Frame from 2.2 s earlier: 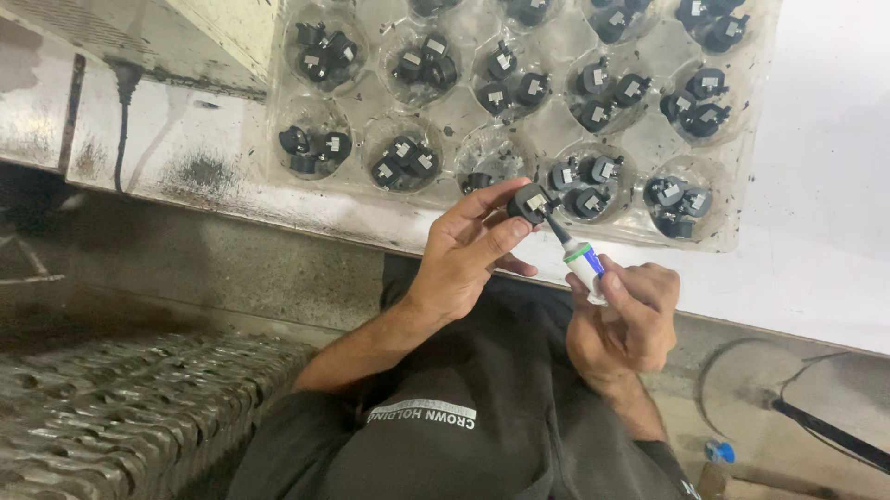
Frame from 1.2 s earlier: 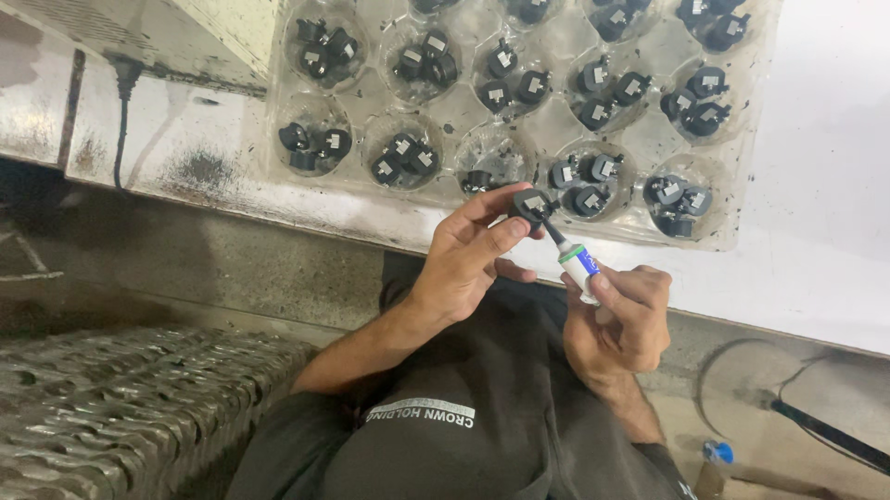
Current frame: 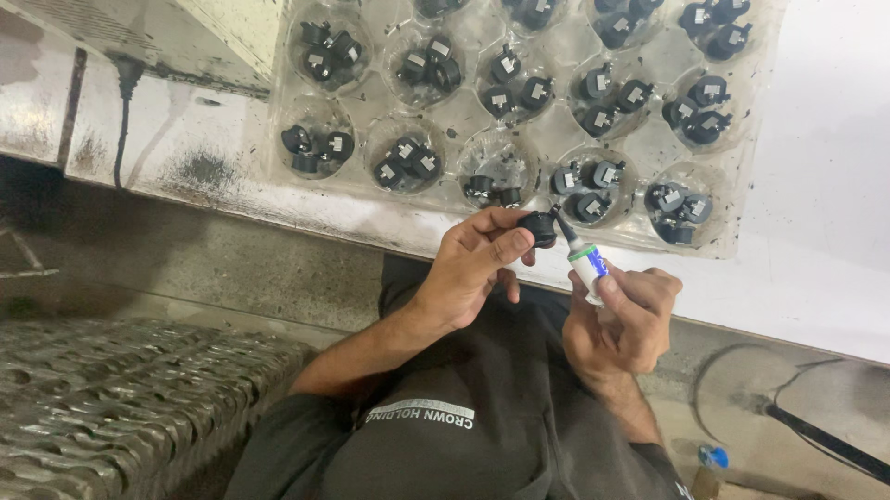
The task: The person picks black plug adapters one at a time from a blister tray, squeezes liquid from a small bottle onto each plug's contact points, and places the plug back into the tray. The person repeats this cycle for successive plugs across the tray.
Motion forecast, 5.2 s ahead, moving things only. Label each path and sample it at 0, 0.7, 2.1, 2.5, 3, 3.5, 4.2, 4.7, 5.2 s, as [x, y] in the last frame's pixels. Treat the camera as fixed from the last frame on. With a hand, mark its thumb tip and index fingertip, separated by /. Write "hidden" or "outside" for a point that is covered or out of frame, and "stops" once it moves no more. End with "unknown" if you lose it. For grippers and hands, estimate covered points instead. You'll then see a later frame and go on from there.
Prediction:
small white glue tube: [585, 261] [584, 261] [594, 252] [617, 253] [619, 249] [624, 253] [633, 256] [633, 256] [622, 252]
black plug adapter: [537, 229] [536, 228] [495, 181] [511, 170] [511, 170] [515, 161] stops
left hand: [518, 239]/[532, 221] [519, 239]/[530, 221] [500, 193]/[498, 164] [496, 176]/[498, 157] [501, 182]/[502, 157] [507, 169]/[511, 142] [496, 160]/[472, 101] [434, 131]/[467, 87] [484, 191]/[486, 159]
right hand: [569, 272]/[605, 283] [571, 270]/[602, 283] [584, 264]/[614, 262] [607, 266]/[634, 266] [612, 265]/[638, 263] [622, 272]/[648, 267] [628, 272]/[658, 268] [634, 274]/[658, 270] [618, 270]/[650, 264]

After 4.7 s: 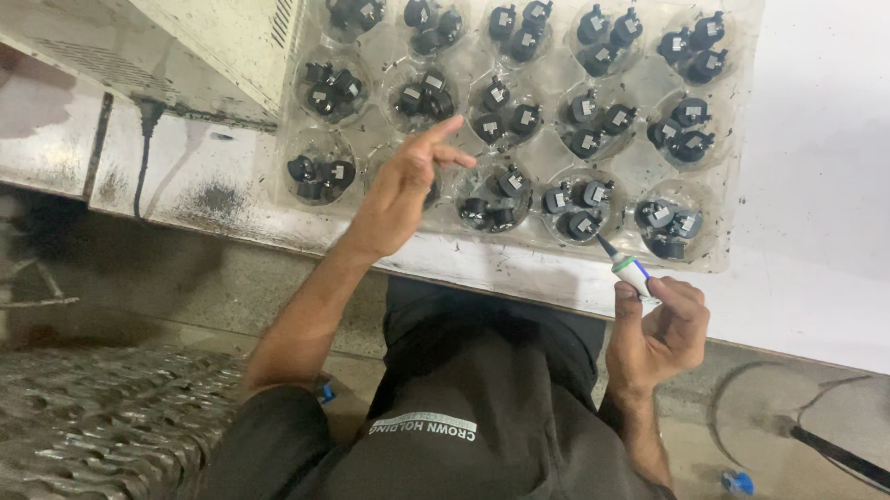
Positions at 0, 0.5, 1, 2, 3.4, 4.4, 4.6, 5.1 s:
small white glue tube: [629, 272] [617, 269] [624, 262] [598, 240] [550, 244] [555, 246] [551, 248] [564, 247]
black plug adapter: [473, 211] [475, 205] [470, 205] [550, 254] [513, 200] [519, 214] stops
left hand: [427, 157]/[459, 117] [480, 212]/[481, 183] [481, 213]/[475, 183] [539, 270]/[552, 238] [502, 221]/[507, 183] [505, 221]/[515, 201] [503, 220]/[513, 201] [502, 218]/[503, 216]
right hand: [631, 289]/[653, 285] [614, 286]/[645, 280] [625, 282]/[655, 275] [589, 267]/[613, 263] [548, 263]/[565, 260] [549, 266]/[567, 264] [545, 268]/[563, 266] [559, 266]/[575, 264]

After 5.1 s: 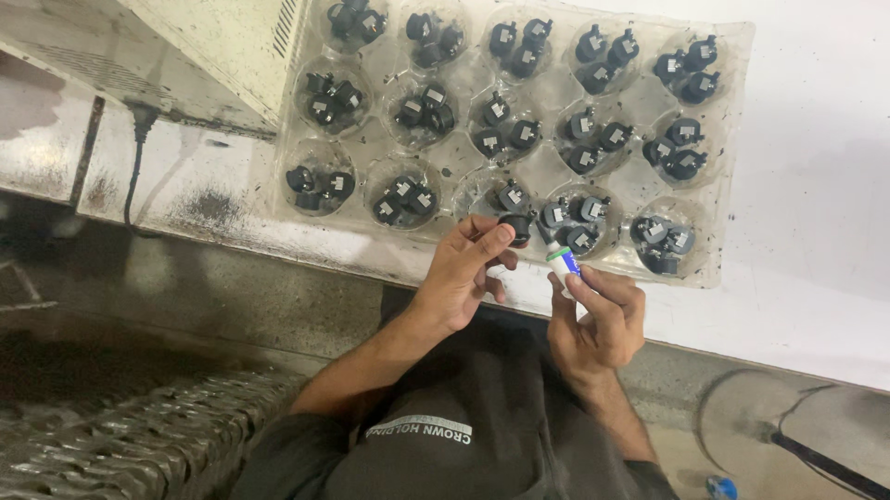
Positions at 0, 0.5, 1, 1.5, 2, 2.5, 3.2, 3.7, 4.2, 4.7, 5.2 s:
small white glue tube: [562, 261] [559, 257] [557, 257] [553, 257] [548, 259] [628, 257] [644, 257] [644, 254] [644, 257] [600, 264] [582, 259]
black plug adapter: [515, 229] [517, 231] [517, 231] [514, 231] [477, 221] [475, 189] stops
black plug adapter: [499, 230] [499, 230] [499, 230] [499, 230] [499, 230] [499, 230] [499, 230] [496, 231] [497, 229] [570, 307] [544, 264]
left hand: [501, 231]/[501, 228] [505, 236]/[500, 228] [505, 239]/[500, 229] [501, 236]/[500, 231] [485, 227]/[477, 209] [483, 210]/[473, 193] [490, 207]/[472, 199] [502, 235]/[499, 222] [496, 239]/[497, 216] [556, 317]/[572, 288] [534, 276]/[544, 244]
right hand: [556, 279]/[572, 279] [552, 274]/[569, 273] [551, 274]/[568, 273] [548, 275]/[567, 275] [550, 277]/[563, 269] [624, 273]/[643, 266] [645, 273]/[665, 262] [644, 269]/[668, 260] [642, 273]/[664, 257] [595, 279]/[624, 268] [579, 283]/[608, 270]

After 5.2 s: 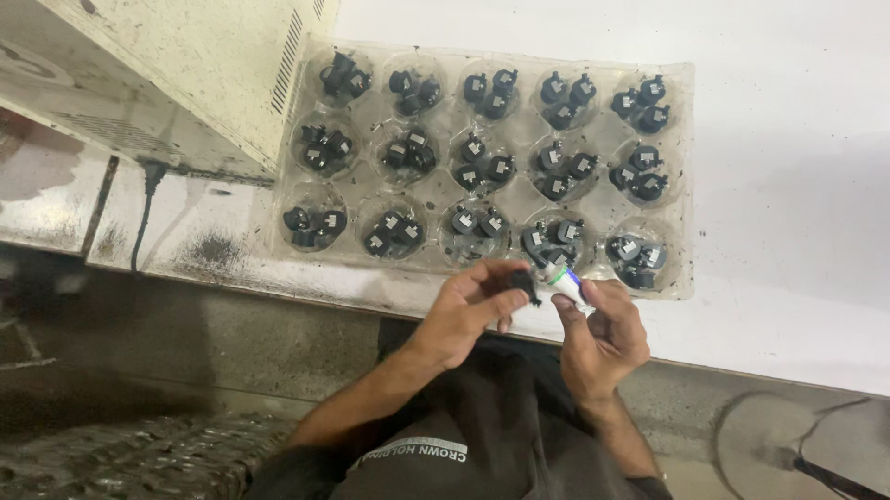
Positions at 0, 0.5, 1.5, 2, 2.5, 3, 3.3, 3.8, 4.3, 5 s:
small white glue tube: [563, 279] [544, 287] [535, 289] [552, 287] [544, 282] [542, 282] [539, 283] [537, 284] [539, 281] [592, 281]
black plug adapter: [526, 285] [494, 241] [492, 242] [500, 257] [502, 261] [500, 260] [498, 259] [496, 258] [475, 252] [473, 256]
left hand: [520, 299]/[527, 268] [483, 260]/[487, 225] [482, 263]/[485, 228] [485, 262]/[487, 255] [489, 264]/[487, 259] [488, 264]/[485, 257] [485, 264]/[482, 258] [481, 261]/[487, 265] [471, 266]/[469, 242] [464, 254]/[470, 239]
right hand: [563, 302]/[588, 287] [541, 301]/[565, 294] [530, 302]/[556, 303] [545, 298]/[569, 298] [540, 295]/[558, 293] [537, 295]/[557, 294] [535, 295]/[553, 294] [532, 298]/[554, 296] [540, 298]/[557, 290] [587, 292]/[608, 285]

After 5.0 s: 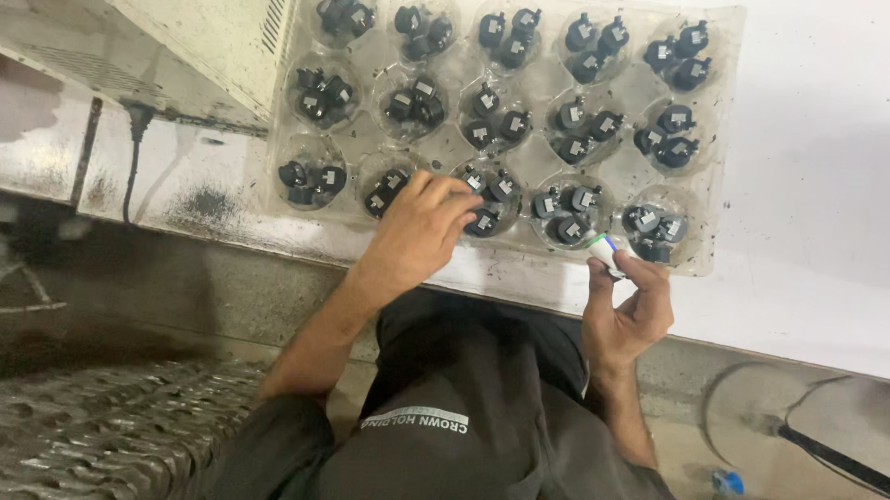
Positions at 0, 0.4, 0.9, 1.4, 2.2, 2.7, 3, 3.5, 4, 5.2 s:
small white glue tube: [604, 251] [622, 258] [646, 265] [636, 264] [562, 256] [587, 253] [577, 266] [567, 284] [563, 289] [577, 296]
black plug adapter: [439, 31] [439, 31] [449, 43] [459, 54] [502, 156] [532, 225] [516, 211] [501, 219] [504, 224] [518, 245]
left hand: [471, 218]/[477, 201] [461, 82]/[457, 70] [451, 27]/[428, 4] [461, 64]/[453, 28] [530, 323]/[540, 293] [507, 241]/[514, 206] [503, 235]/[510, 193] [503, 247]/[511, 208] [504, 255]/[508, 213] [505, 257]/[510, 245]
right hand: [598, 263]/[621, 257] [618, 277]/[642, 269] [640, 282]/[666, 274] [630, 282]/[655, 271] [560, 281]/[580, 265] [579, 274]/[603, 260] [568, 281]/[594, 277] [556, 294]/[581, 295] [557, 300]/[576, 302] [568, 304]/[589, 312]

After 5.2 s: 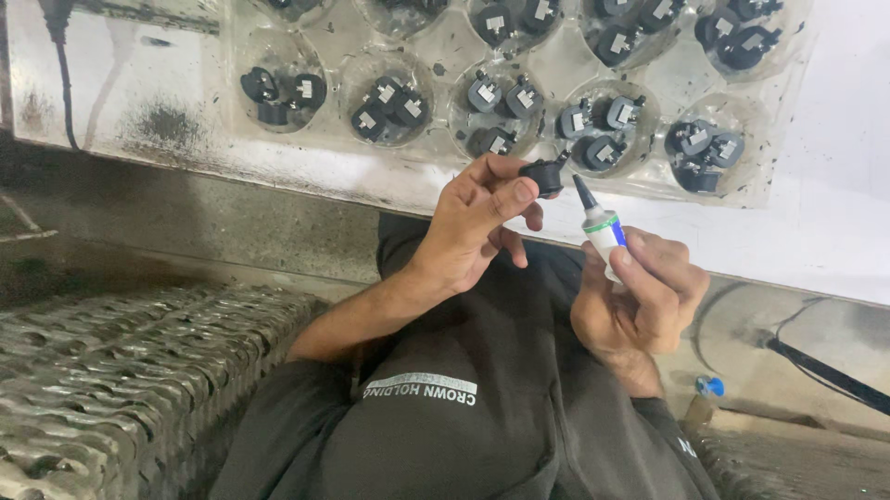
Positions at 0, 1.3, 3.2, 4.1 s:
small white glue tube: [604, 233] [588, 221] [643, 205] [598, 192]
black plug adapter: [542, 178] [537, 180] hidden outside
right hand: [592, 241]/[618, 254] [574, 235]/[603, 241] [633, 226]/[658, 220] [585, 216]/[618, 216]

